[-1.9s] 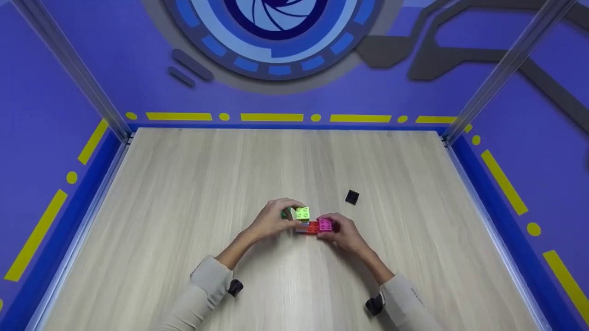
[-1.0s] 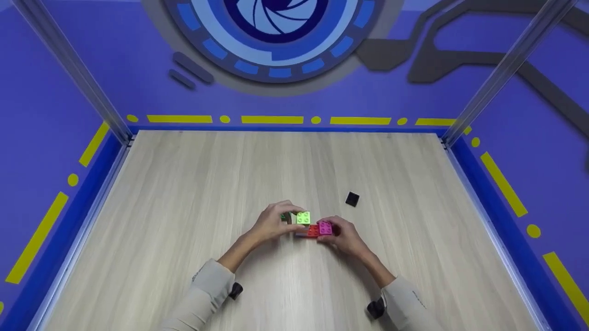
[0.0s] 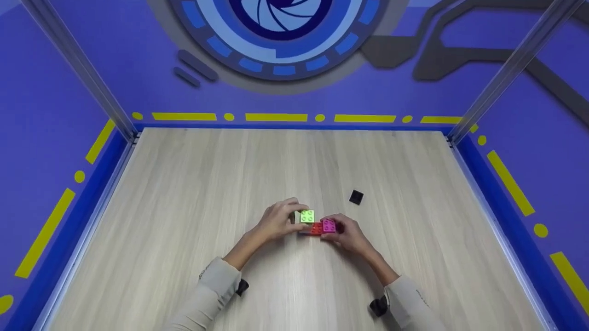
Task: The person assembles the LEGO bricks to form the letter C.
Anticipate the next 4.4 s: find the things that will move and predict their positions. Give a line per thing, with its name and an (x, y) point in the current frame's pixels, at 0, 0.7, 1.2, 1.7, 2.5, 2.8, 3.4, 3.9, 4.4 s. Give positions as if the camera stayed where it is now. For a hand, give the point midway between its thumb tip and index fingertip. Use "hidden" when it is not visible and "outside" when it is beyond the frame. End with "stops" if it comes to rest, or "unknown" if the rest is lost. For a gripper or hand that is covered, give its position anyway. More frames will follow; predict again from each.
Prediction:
long green LEGO brick: (287, 213) (287, 213) (287, 213) (287, 213) (286, 210) (297, 208) (304, 208) (310, 208) (333, 214)
left hand: (312, 222) (308, 228) (308, 235) stops
right hand: (325, 232) (325, 232) (329, 237) (325, 217) (307, 211) (319, 210) (317, 210) (321, 211) (339, 219)

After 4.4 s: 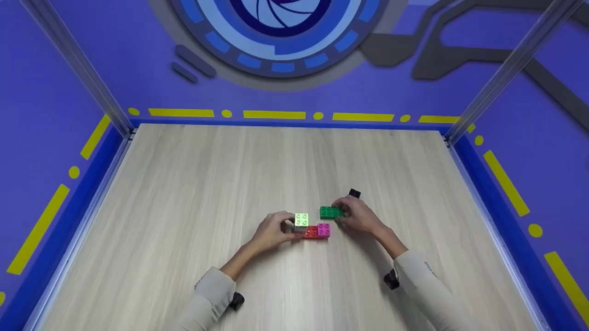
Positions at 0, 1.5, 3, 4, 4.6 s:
long green LEGO brick: (331, 212) (325, 204) (315, 209) stops
left hand: (305, 233) (308, 219) stops
right hand: (337, 217) (328, 208) (319, 214) (328, 202) (357, 197)

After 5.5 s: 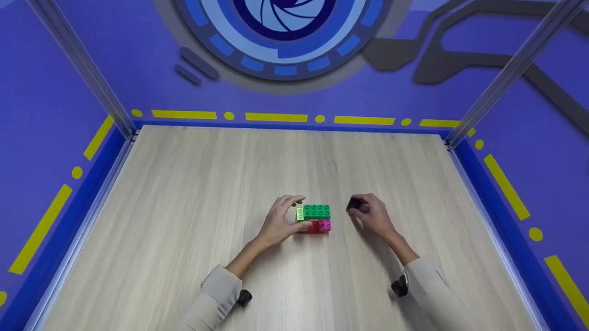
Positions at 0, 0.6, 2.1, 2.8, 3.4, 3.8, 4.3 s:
small black LEGO brick: (354, 203) (338, 210) (333, 214) stops
right hand: (355, 207) (340, 214) (331, 219) stops

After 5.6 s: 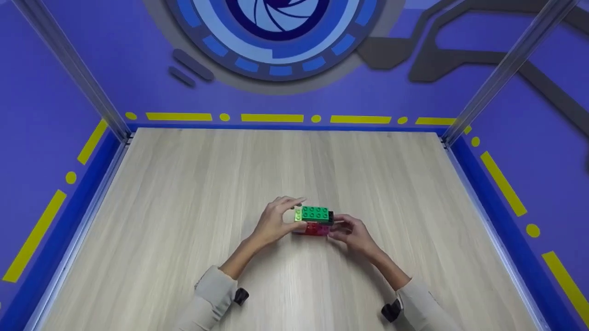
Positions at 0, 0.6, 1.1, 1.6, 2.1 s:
multicolored LEGO assembly: (310, 227) (304, 225) (302, 224) stops
long green LEGO brick: (315, 214) (312, 200) (309, 196) stops
small black LEGO brick: (330, 217) (324, 206) (321, 203) stops
left hand: (310, 215) (301, 207) (300, 210) (298, 218) (296, 217)
right hand: (332, 230) (325, 229) stops

